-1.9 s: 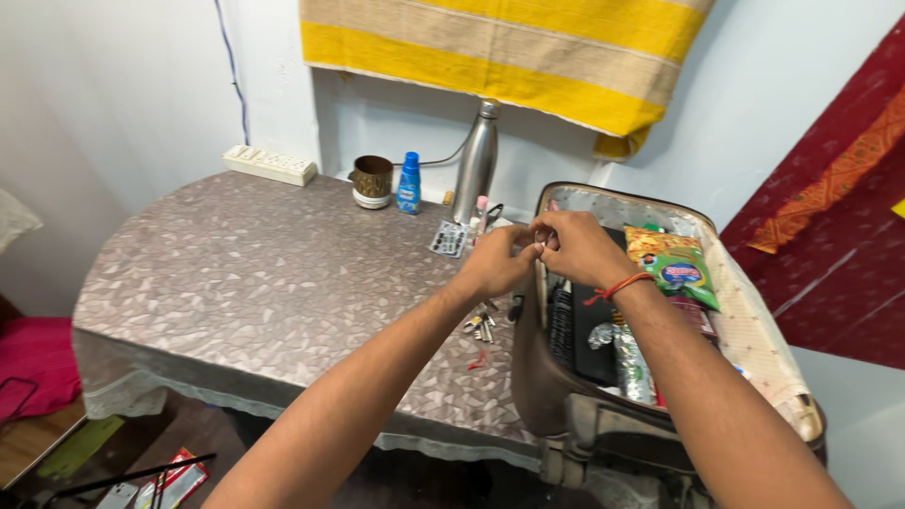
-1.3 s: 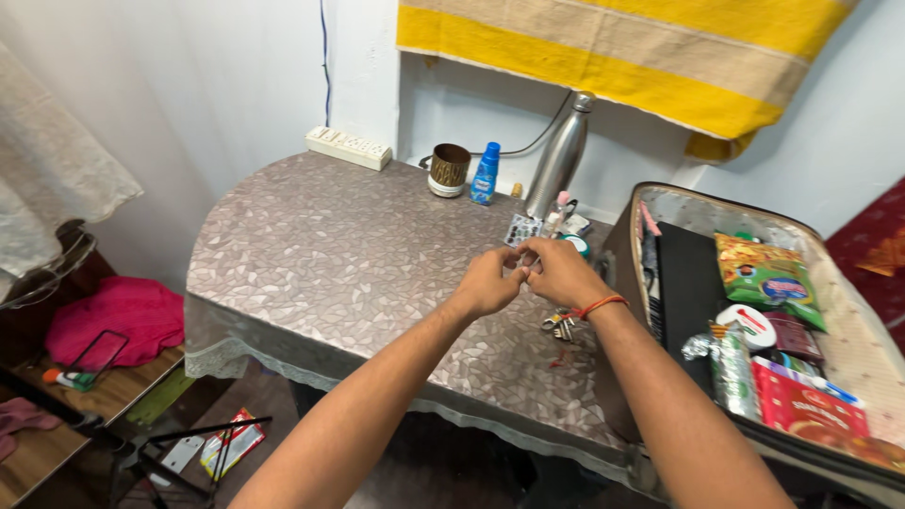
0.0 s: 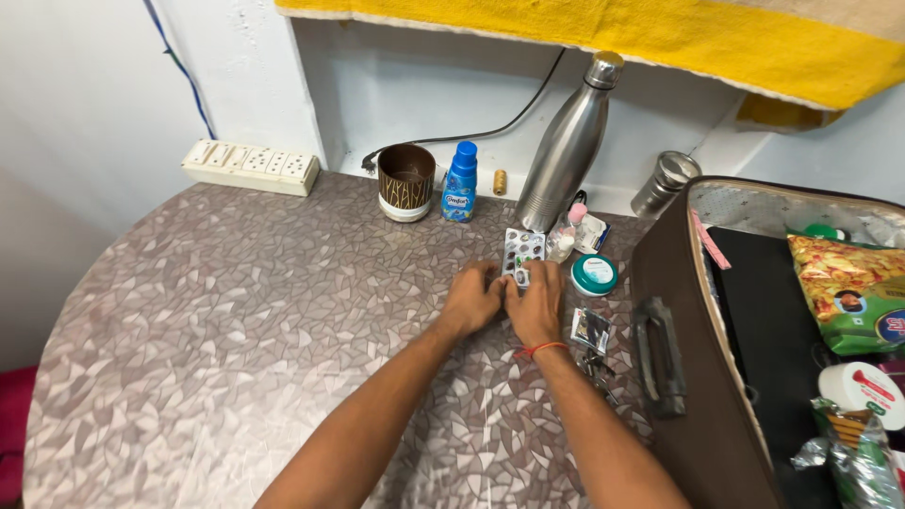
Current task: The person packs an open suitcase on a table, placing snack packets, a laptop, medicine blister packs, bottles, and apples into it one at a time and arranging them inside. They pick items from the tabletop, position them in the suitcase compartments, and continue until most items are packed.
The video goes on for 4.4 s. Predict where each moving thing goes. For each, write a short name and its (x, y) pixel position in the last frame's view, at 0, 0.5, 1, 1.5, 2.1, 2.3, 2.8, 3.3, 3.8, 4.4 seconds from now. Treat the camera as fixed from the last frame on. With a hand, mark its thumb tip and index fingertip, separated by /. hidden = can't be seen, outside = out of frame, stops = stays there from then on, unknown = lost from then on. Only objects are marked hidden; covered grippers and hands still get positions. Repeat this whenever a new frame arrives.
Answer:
large blister pack of dark capsules: (523, 253) (521, 253) (507, 255) (487, 260) (490, 271) (517, 277) (725, 340) (857, 400) (778, 491) outside
left hand: (502, 279)/(494, 265) (517, 274)/(506, 259) (501, 280)/(495, 270) (483, 282)/(471, 269) (485, 292)/(471, 273) (509, 295)/(496, 272) (699, 351)/(656, 273) (818, 405)/(738, 282) (700, 442)/(703, 396) (685, 449)/(686, 436)
right hand: (509, 280)/(525, 265) (525, 273)/(533, 268) (513, 270)/(525, 272) (498, 267)/(507, 279) (500, 277)/(515, 284) (527, 282)/(543, 292) (723, 327)/(741, 298) (852, 384)/(816, 346) (761, 454)/(719, 413) (744, 485)/(722, 450)

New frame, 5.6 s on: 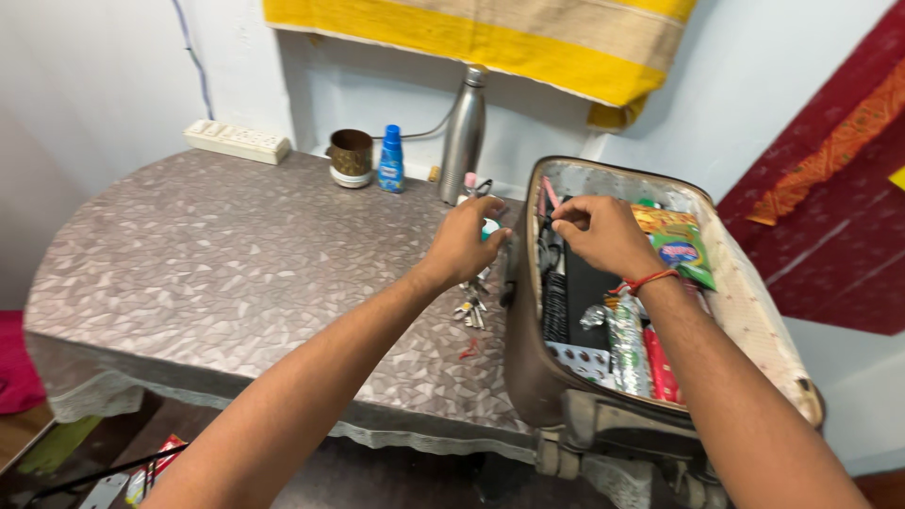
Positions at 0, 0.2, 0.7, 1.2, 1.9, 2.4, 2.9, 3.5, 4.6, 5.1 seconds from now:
small silver foil medicine strip: (477, 266) (477, 266) (477, 266) (477, 266) (472, 266) (467, 260) (459, 267) (462, 265) (474, 190) (507, 216)
left hand: (508, 232)/(501, 204) (471, 225)/(461, 195) (381, 237)/(386, 222) (410, 249)/(420, 235) (458, 268)/(459, 255) (450, 275)/(459, 248) (454, 274)/(460, 256) (462, 267)/(464, 262) (466, 187)/(464, 179) (494, 211)/(489, 195)
right hand: (558, 226)/(557, 219) (499, 213)/(500, 204) (389, 230)/(389, 223) (416, 247)/(418, 241) (463, 276)/(484, 264) (471, 272)/(477, 268) (469, 278)/(480, 267) (474, 274)/(480, 267) (488, 192)/(491, 186) (522, 216)/(523, 207)

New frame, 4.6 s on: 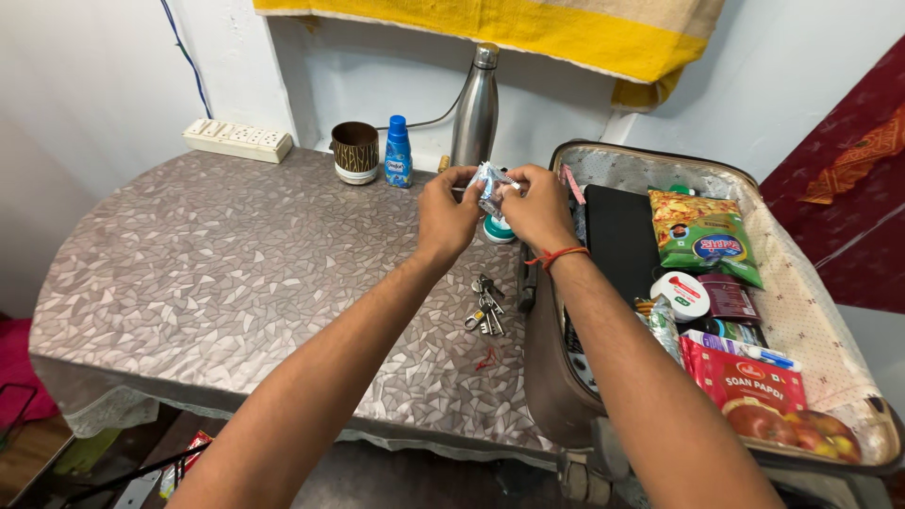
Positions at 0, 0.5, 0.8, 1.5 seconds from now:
small silver foil medicine strip: (489, 187) (528, 222) (571, 256) (753, 313)
left hand: (480, 182)/(477, 173) (513, 212)/(506, 193) (553, 248)/(543, 225) (711, 284)/(697, 272)
right hand: (505, 186)/(508, 179) (543, 215)/(544, 203) (583, 244)/(579, 233) (765, 286)/(757, 252)

